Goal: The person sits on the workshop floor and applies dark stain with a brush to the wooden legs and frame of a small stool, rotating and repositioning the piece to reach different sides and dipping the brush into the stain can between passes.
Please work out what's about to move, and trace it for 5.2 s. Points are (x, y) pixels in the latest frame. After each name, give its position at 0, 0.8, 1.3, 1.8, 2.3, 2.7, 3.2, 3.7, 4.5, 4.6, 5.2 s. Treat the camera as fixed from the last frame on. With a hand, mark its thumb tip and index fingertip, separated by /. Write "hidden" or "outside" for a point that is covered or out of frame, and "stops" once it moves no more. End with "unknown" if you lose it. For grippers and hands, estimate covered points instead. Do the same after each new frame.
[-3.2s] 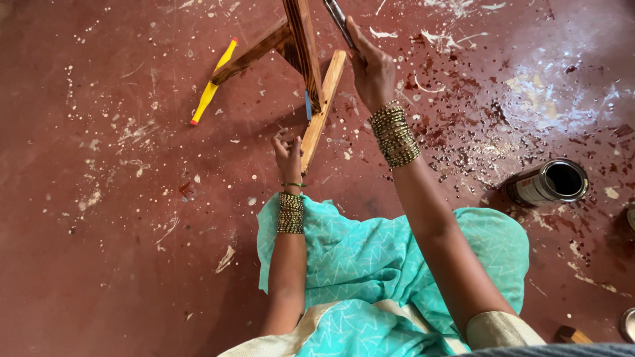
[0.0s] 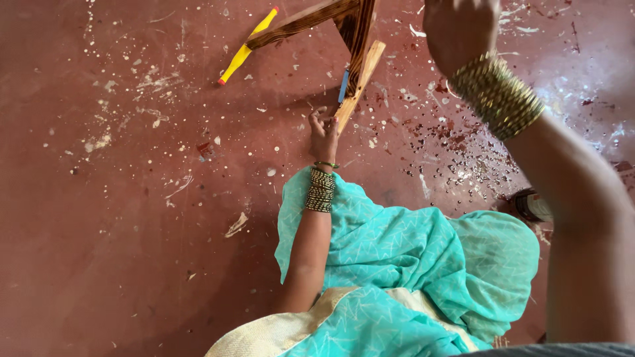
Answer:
wooden frame with yellow handle: (357, 28) (355, 36) (355, 35) (353, 37) (351, 33) (356, 50) (356, 62) (355, 70) (354, 36) stops
long-handled paintbrush: hidden (380, 57) (374, 87) (366, 88) (357, 102) (357, 116) (351, 128) (344, 148) (395, 131) (390, 135) (383, 94)
left hand: (337, 108)/(323, 96) (339, 108)/(324, 95) (337, 109)/(323, 98) (336, 108)/(323, 96) (333, 108)/(320, 96) (332, 107)/(317, 96) (326, 105)/(309, 93) (330, 107)/(310, 92) (322, 115)/(298, 98) (322, 116)/(298, 100) (307, 112)/(286, 105)
right hand: (432, 1)/outside (392, 92)/(389, 67) (381, 116)/(381, 88) (383, 125)/(376, 92) (366, 129)/(364, 101) (364, 135)/(362, 113) (357, 146)/(356, 136) (349, 161)/(337, 140) (394, 151)/(406, 141) (389, 154)/(400, 146) (382, 119)/(392, 94)

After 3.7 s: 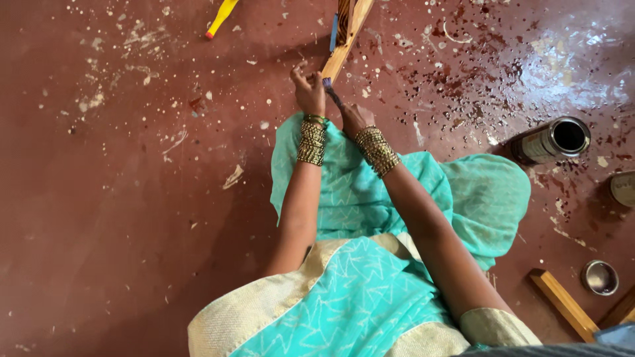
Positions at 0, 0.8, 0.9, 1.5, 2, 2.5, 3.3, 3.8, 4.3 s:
wooden frame with yellow handle: (345, 14) outside stops
long-handled paintbrush: (336, 99) (388, 80) (383, 84) (376, 42) (370, 26) (371, 45) (385, 9) (372, 42) (364, 59)
left hand: (319, 54)/(297, 37) (307, 56)/(282, 41) (308, 58)/(284, 43) (296, 61)/(275, 55) (307, 70)/(291, 61) (307, 76)/(292, 66) (315, 79)/(301, 67) (314, 81)/(300, 69) (315, 72)/(299, 59)
right hand: (342, 113)/(329, 91) (387, 101)/(399, 90) (382, 105)/(393, 95) (376, 70)/(386, 41) (375, 41)/(377, 22) (377, 49)/(376, 45) (393, 11)/(391, 5) (383, 50)/(377, 43) (375, 73)/(367, 63)

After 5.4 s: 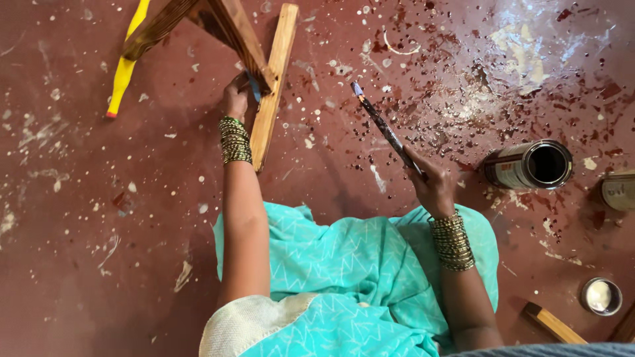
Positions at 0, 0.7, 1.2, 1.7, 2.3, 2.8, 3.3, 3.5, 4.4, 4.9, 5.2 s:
wooden frame with yellow handle: (232, 25) (238, 33) (258, 36) (264, 56) (264, 56) (264, 56) (264, 56) (264, 56) (264, 56) (264, 56) (279, 88)
long-handled paintbrush: (387, 132) (385, 134) (370, 125) (355, 111) (340, 59) (327, 89) (316, 137) (301, 165) (317, 111) (316, 120) (346, 130)
left hand: (253, 74)/(253, 54) (267, 82)/(274, 73) (267, 83)/(268, 67) (257, 109)/(238, 91) (251, 92)/(240, 73) (245, 93)/(233, 75) (244, 89)/(231, 71) (243, 90)/(231, 72) (240, 92)/(228, 76) (244, 87)/(230, 72) (269, 93)/(253, 79)
right hand: (407, 170)/(408, 146) (407, 172)/(407, 149) (392, 161)/(390, 142) (359, 137)/(359, 124) (332, 66)/(332, 62) (327, 105)/(327, 108) (319, 160)/(322, 161) (314, 184)/(313, 176) (326, 121)/(330, 109) (328, 124)/(324, 114) (358, 148)/(356, 129)

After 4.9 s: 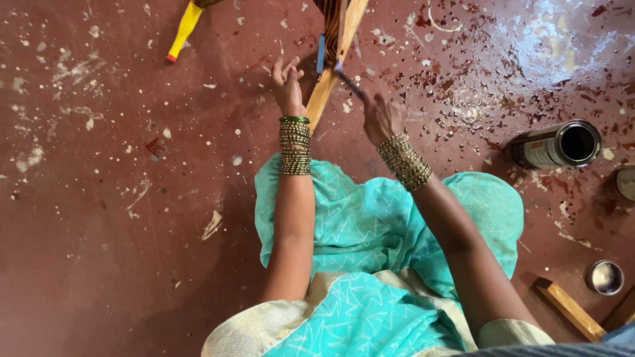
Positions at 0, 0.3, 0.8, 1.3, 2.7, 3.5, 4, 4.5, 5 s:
wooden frame with yellow handle: (334, 12) (335, 42) (333, 26) (331, 16) (328, 2) outside stops
long-handled paintbrush: (353, 87) (382, 100) (403, 83) (461, 89) (412, 111) (411, 69) (392, 45) (379, 69) (369, 81)
left hand: (291, 44)/(277, 28) (310, 55)/(295, 40) (324, 71)/(308, 47) (309, 61)/(282, 42) (323, 66)/(314, 51) (321, 56)/(303, 37) stops
right hand: (365, 92)/(362, 82) (391, 119)/(393, 100) (424, 113)/(428, 100) (497, 106)/(493, 102) (432, 108)/(434, 105) (434, 98)/(438, 85) (412, 65)/(419, 51) (392, 84)/(397, 69) (382, 90)/(386, 78)

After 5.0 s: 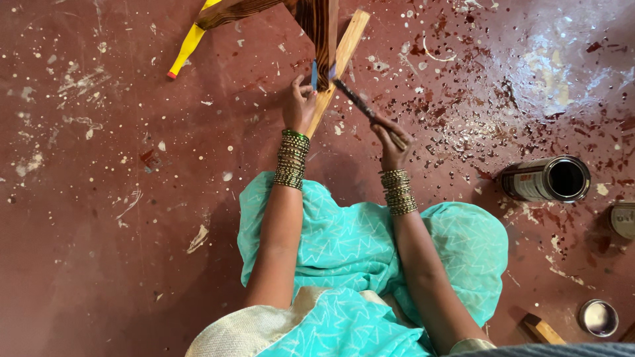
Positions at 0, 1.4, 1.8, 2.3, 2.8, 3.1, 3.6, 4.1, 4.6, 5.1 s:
wooden frame with yellow handle: (319, 25) (325, 28) (326, 18) (327, 15) (327, 15) (341, 15) (360, 26) (405, 5) outside outside
long-handled paintbrush: (361, 105) (344, 117) (355, 134) (410, 144) (420, 146) (421, 147) (422, 148) (473, 138) (525, 155) (537, 157)
left hand: (319, 81)/(301, 61) (308, 75)/(290, 57) (303, 77)/(287, 62) (280, 68)/(279, 65) (189, 72)/(169, 63) (194, 59)/(158, 45) (195, 67)/(174, 62) (185, 49)/(180, 53) (170, 31)/(166, 36) (180, 58)/(173, 63)
right hand: (373, 115)/(377, 103) (343, 122)/(343, 113) (360, 141)/(359, 131) (420, 157)/(423, 147) (433, 159)/(436, 149) (433, 162)/(436, 151) (432, 162)/(435, 151) (486, 158)/(490, 150) (538, 182)/(545, 171) (552, 182)/(561, 173)

